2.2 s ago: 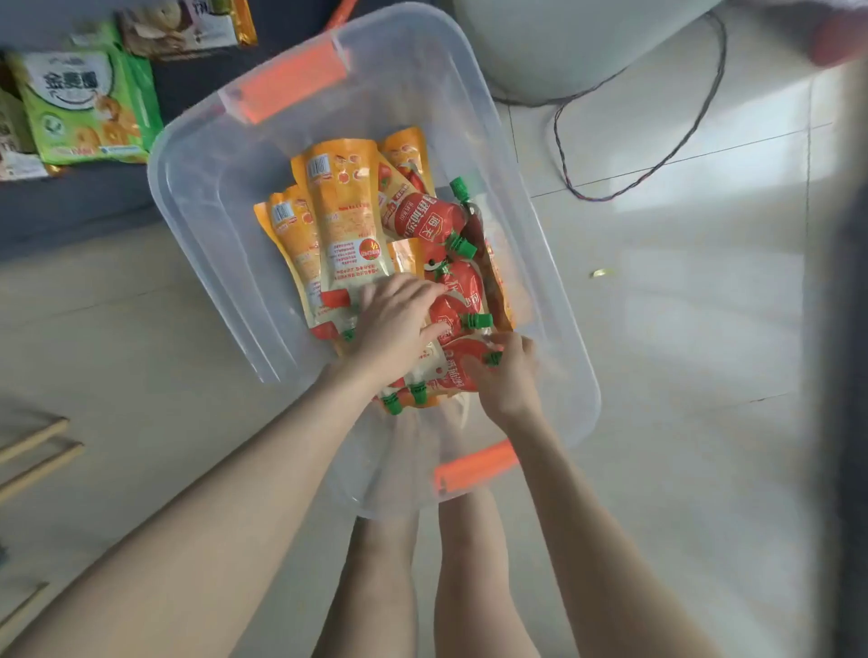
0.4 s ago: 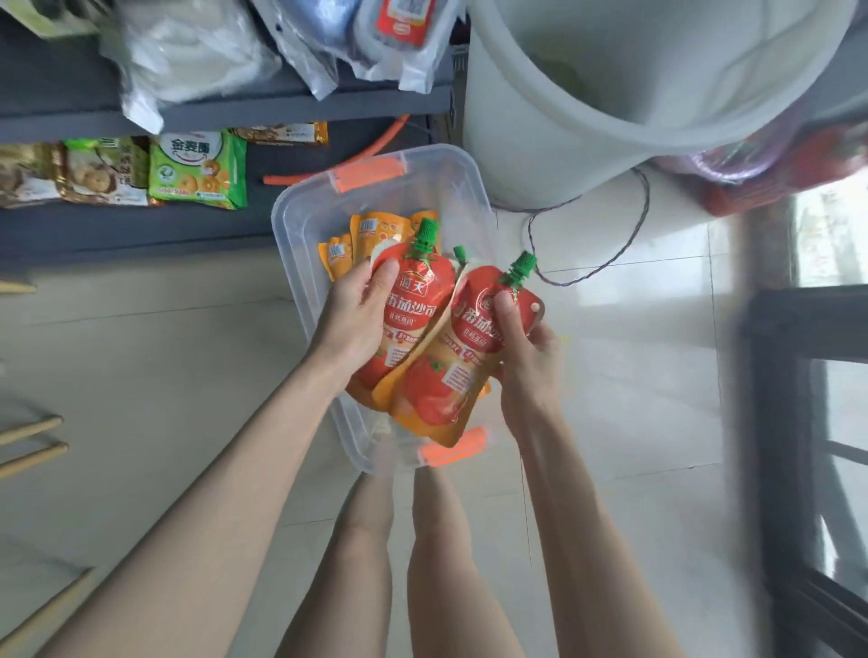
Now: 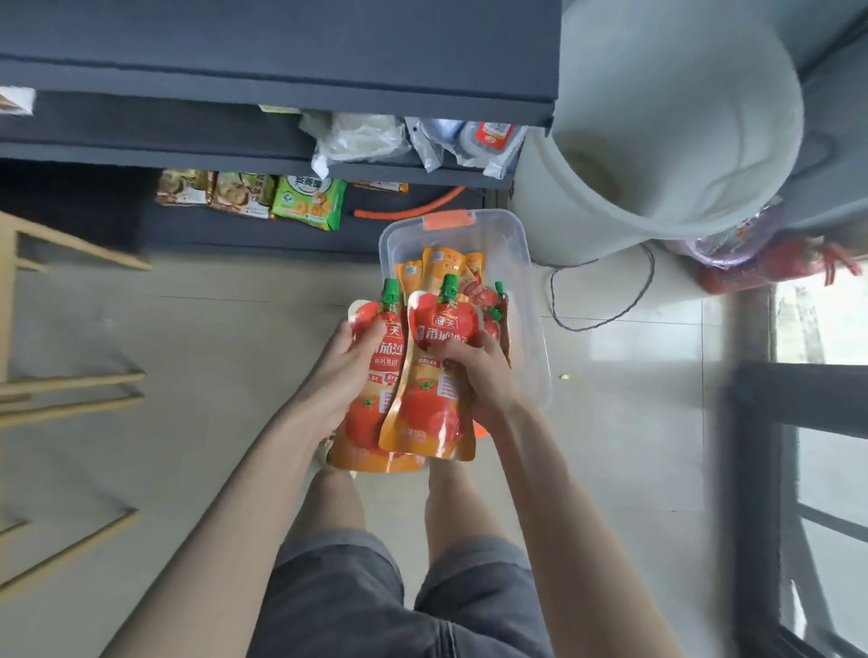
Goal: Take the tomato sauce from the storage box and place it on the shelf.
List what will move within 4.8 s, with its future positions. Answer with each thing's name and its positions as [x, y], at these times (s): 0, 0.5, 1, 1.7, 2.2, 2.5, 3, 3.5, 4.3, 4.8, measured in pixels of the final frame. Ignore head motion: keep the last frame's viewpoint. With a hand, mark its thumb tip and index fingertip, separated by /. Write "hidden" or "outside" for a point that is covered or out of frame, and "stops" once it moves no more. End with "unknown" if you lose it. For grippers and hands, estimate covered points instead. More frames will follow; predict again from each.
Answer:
red tomato sauce pouch: [377, 387] outside hidden hidden hidden hidden hidden hidden hidden hidden
red tomato sauce pouch: [434, 376] [9, 365] hidden hidden hidden hidden hidden hidden hidden hidden
left hand: [383, 316]/[388, 317] outside unknown
right hand: [424, 349]/[426, 327] [55, 300]/[97, 282] outside unknown

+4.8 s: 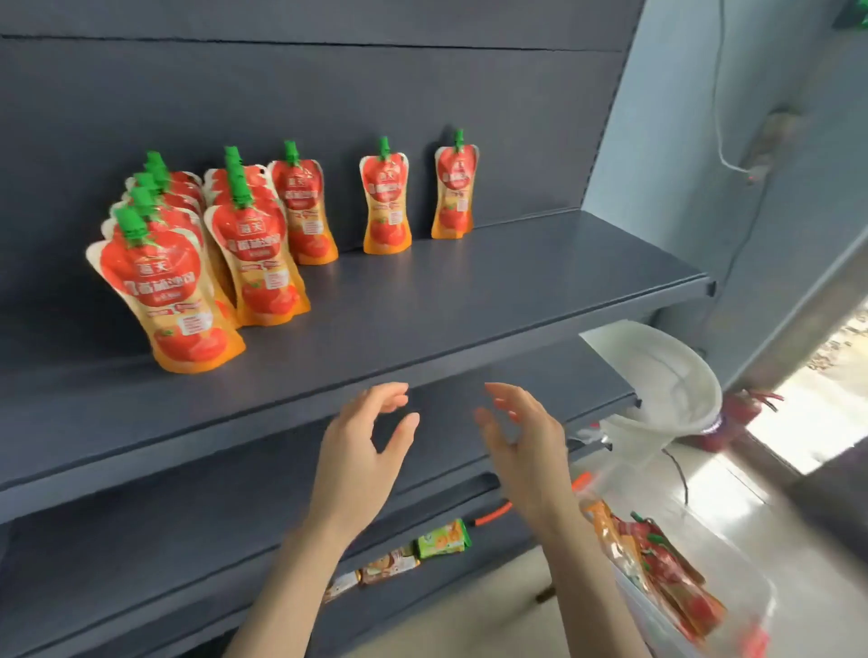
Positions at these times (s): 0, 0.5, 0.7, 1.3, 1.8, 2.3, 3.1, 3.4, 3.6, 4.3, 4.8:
red tomato sauce pouch: hidden hidden hidden hidden [704, 560] [674, 608] [678, 605] [677, 608] [683, 606] [720, 566] [681, 601]
red tomato sauce pouch: hidden hidden hidden hidden [674, 544] [674, 544] [675, 548] [671, 556] [683, 559] [731, 544] [689, 551]
left hand: [413, 418]/[413, 390] [735, 637]/[748, 611] [773, 609]/[783, 585] [736, 510]/[730, 502] [691, 553]/[685, 551] [665, 595]/[664, 598] [669, 597]/[668, 608] [671, 601]/[668, 610] [674, 598]/[676, 604] [730, 558]/[714, 554] [707, 589]/[675, 578]
right hand: [476, 408]/[479, 385] [804, 657]/[793, 635] [837, 631]/[826, 612] [783, 509]/[774, 506] [717, 541]/[711, 544] [675, 582]/[681, 584] [690, 568]/[684, 555] [686, 570]/[682, 574] [701, 573]/[697, 577] [755, 555]/[744, 550] [692, 553]/[675, 541]

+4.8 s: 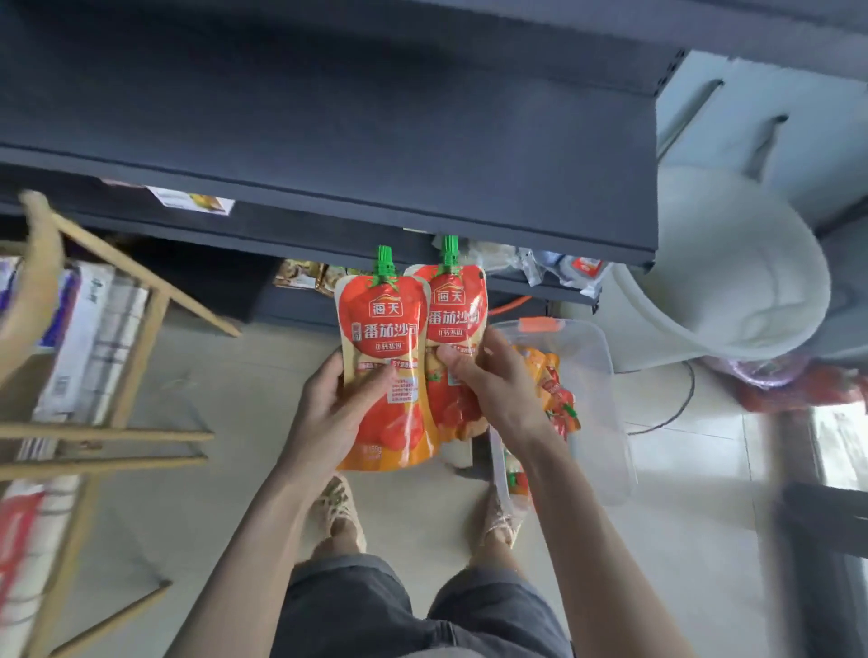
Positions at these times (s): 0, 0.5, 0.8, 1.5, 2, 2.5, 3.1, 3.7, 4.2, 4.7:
red tomato sauce pouch: [387, 372] outside outside outside outside outside outside outside stops
red tomato sauce pouch: [454, 353] [95, 73] outside outside outside outside outside outside outside outside
left hand: [396, 368]/[392, 349] outside outside outside outside outside outside outside outside outside
right hand: [442, 348]/[443, 332] [92, 70]/[99, 48] outside outside outside outside outside outside outside outside

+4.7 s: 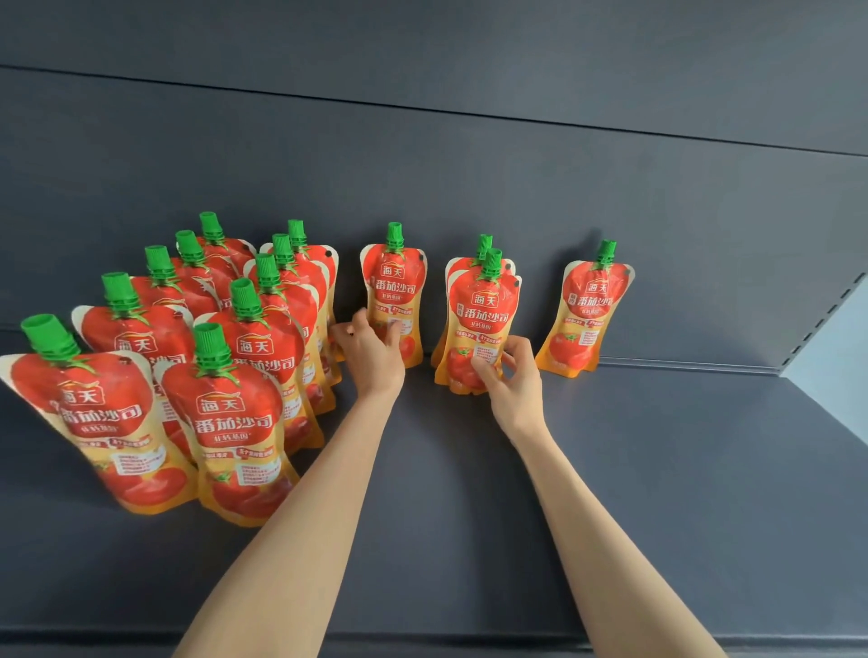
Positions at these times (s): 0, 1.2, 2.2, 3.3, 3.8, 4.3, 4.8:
left hand: [396, 318]/[364, 307] [440, 320]/[447, 316] outside outside outside outside outside
right hand: [474, 354]/[491, 342] [473, 351]/[484, 341] outside outside outside outside outside

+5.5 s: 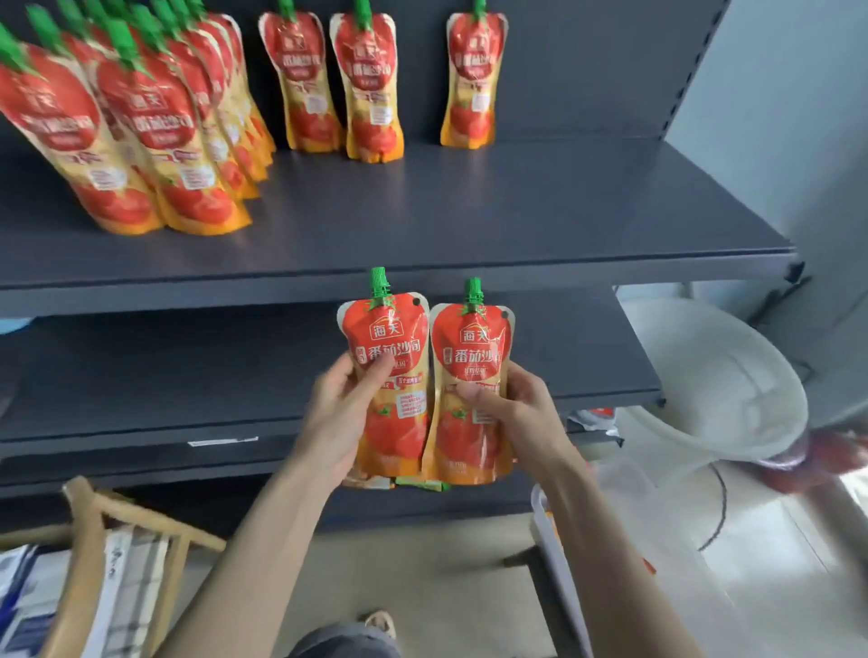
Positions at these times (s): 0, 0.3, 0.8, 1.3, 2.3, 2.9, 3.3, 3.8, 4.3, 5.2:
red tomato sauce pouch: [391, 384] [293, 269] [300, 130] [301, 98] [300, 92] [283, 36] stops
red tomato sauce pouch: [469, 393] [391, 279] [383, 143] [383, 111] [383, 114] [305, 112] [299, 106] [291, 102] stops
left hand: [395, 356]/[400, 347] [295, 232]/[293, 212] [298, 115]/[283, 97] [300, 92]/[280, 71] [296, 110]/[271, 86] [272, 86]/[268, 76] [271, 89]/[265, 84] [386, 166]/[392, 148] [641, 493]/[658, 488] [599, 541]/[581, 519]
right hand: [455, 388]/[459, 372] [367, 265]/[379, 251] [365, 133]/[373, 116] [367, 102]/[374, 81] [366, 118]/[384, 104] [312, 145]/[315, 122] [307, 136]/[317, 118] [449, 184]/[452, 169] [698, 508]/[692, 495] [624, 576]/[620, 577]

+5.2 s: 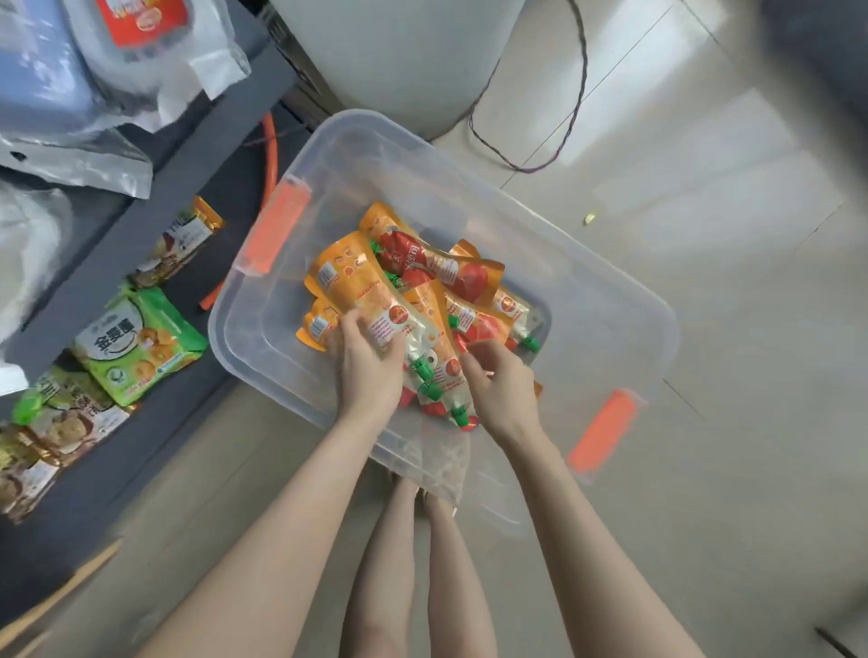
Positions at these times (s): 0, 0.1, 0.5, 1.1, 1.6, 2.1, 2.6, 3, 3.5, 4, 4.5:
red tomato sauce pouch: [376, 301] [375, 299] [384, 289] [395, 291] [398, 295] [391, 314] [392, 314] [345, 389] hidden hidden hidden
red tomato sauce pouch: [441, 346] [441, 346] [446, 347] [483, 356] [486, 353] [465, 326] [447, 334] [458, 404] hidden hidden hidden
left hand: [402, 329]/[364, 306] [404, 311]/[348, 291] [404, 297]/[354, 235] [398, 322]/[408, 253] [408, 312]/[385, 270] [411, 296]/[402, 311] [394, 300]/[392, 296] [318, 352]/[350, 323] unknown
right hand: [464, 349]/[462, 345] [449, 341]/[458, 337] [433, 340]/[441, 358] [469, 362]/[498, 341] [481, 355]/[523, 319] [526, 310]/[470, 331] [447, 332]/[467, 339] [475, 386]/[455, 381] unknown

